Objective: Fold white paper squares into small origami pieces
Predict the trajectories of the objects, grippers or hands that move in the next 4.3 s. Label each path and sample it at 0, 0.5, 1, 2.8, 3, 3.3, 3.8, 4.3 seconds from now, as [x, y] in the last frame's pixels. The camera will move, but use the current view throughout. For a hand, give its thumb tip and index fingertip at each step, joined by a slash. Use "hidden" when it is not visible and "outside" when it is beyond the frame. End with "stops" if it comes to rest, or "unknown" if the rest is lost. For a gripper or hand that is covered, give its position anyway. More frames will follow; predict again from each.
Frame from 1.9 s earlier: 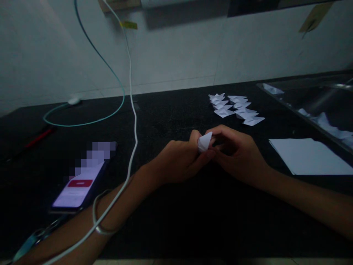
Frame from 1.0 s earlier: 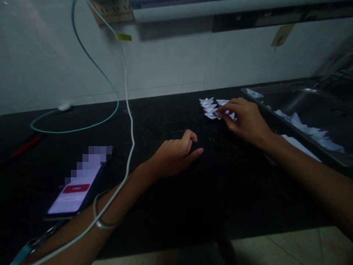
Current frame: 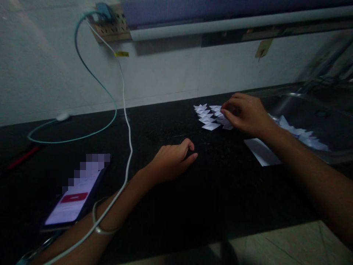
white paper sheet: [264, 152] [264, 152] [265, 151] [196, 165] [193, 164] [189, 155] [188, 145] [187, 145]
left hand: [195, 156]/[191, 151] [194, 156]/[191, 153] [194, 156]/[192, 153] [207, 179]/[208, 167] [208, 178]/[211, 164] [200, 162]/[204, 150] [198, 145]/[195, 135] [185, 138]/[192, 141]
right hand: [221, 113]/[219, 113] [248, 142]/[244, 133] [277, 169]/[262, 158] [202, 150]/[199, 153] [201, 153]/[194, 150] [193, 155]/[191, 130] [190, 143]/[200, 141] [192, 140]/[199, 147]

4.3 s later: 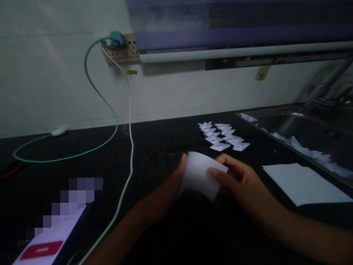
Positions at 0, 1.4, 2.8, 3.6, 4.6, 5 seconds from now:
white paper sheet: [202, 175] [205, 181] [202, 180] [204, 176] [204, 165] [204, 165]
left hand: [198, 164]/[203, 166] [210, 171]/[209, 179] [202, 171]/[203, 182] [203, 172]/[203, 178] [196, 169]/[198, 184] [203, 177]/[199, 196]
right hand: [208, 169]/[215, 176] [209, 169]/[207, 182] [204, 184]/[197, 183] [205, 177]/[204, 180] [207, 162]/[207, 174] [205, 164]/[207, 181]

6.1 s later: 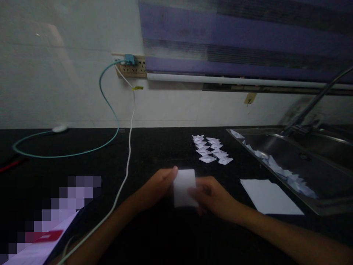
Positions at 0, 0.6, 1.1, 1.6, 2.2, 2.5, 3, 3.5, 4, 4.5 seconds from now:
white paper sheet: [185, 188] [186, 181] [187, 177] [187, 184] [191, 187] [190, 186] [186, 186] [187, 191] [187, 196] [189, 191]
left hand: [179, 167]/[179, 187] [182, 178]/[181, 170] [180, 175]/[179, 174] [181, 176]/[178, 177] [188, 182]/[185, 197] [188, 182]/[185, 194] [186, 179]/[181, 195] [186, 186]/[181, 200] [189, 188]/[178, 202] [187, 185]/[178, 201]
right hand: [187, 189]/[191, 201] [188, 183]/[190, 195] [190, 179]/[192, 194] [191, 179]/[186, 174] [193, 177]/[187, 170] [196, 169]/[192, 180] [188, 182]/[196, 189] [187, 184]/[194, 195] [187, 187]/[191, 202] [187, 183]/[194, 197]

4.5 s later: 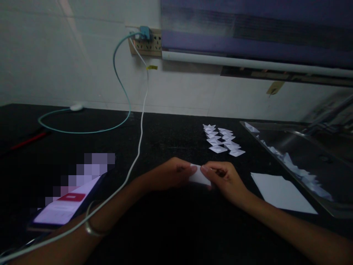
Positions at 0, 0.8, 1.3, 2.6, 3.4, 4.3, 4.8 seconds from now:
white paper sheet: [199, 176] [198, 176] [200, 173] [202, 171] [203, 164] [202, 162] [203, 169]
left hand: [198, 170]/[188, 184] [198, 167]/[190, 179] [198, 168]/[195, 175] [198, 172]/[196, 178] [201, 172]/[191, 176] [197, 171]/[192, 177] [197, 179]/[194, 184]
right hand: [198, 168]/[203, 182] [197, 177]/[194, 165] [200, 183]/[195, 167] [206, 168]/[203, 169] [203, 184]/[200, 165] [207, 183]/[200, 170] [203, 169]/[201, 172]

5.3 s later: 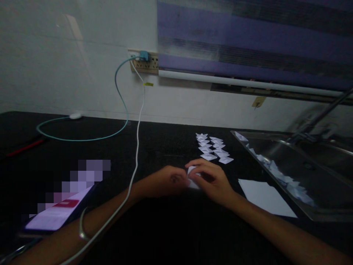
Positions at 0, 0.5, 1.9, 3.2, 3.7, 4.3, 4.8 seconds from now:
white paper sheet: [192, 177] [191, 177] [191, 178] [188, 179] [186, 180] [186, 180] [186, 183]
left hand: [189, 185]/[182, 189] [188, 183]/[182, 187] [188, 169]/[181, 185] [188, 171]/[181, 183] [186, 170]/[181, 182] [186, 169]/[181, 183] [184, 176]/[179, 185]
right hand: [191, 175]/[189, 176] [191, 170]/[191, 173] [196, 179]/[187, 177] [195, 179]/[190, 175] [194, 185]/[186, 183] [195, 185]/[187, 184] [190, 177]/[191, 183]

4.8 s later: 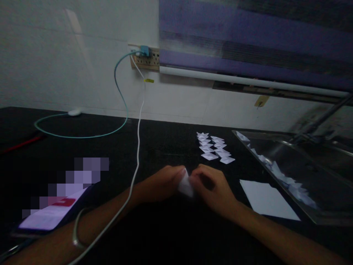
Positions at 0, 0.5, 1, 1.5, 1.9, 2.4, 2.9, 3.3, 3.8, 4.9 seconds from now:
white paper sheet: [186, 183] [185, 184] [184, 187] [185, 181] [183, 185] [184, 186] [187, 188] [184, 197] [188, 184] [187, 183]
left hand: [184, 176]/[179, 185] [181, 180]/[180, 186] [186, 173]/[179, 185] [185, 175]/[178, 187] [185, 178]/[178, 191] [189, 184]/[180, 188] [190, 185]/[182, 190] [188, 187]/[180, 194] [190, 189]/[182, 188] [187, 173]/[182, 183]
right hand: [190, 177]/[191, 183] [187, 180]/[192, 191] [185, 184]/[191, 195] [186, 178]/[190, 179] [182, 187]/[189, 185] [183, 184]/[185, 186] [183, 184]/[186, 188] [186, 185]/[186, 191] [183, 188]/[188, 186] [187, 181]/[191, 183]

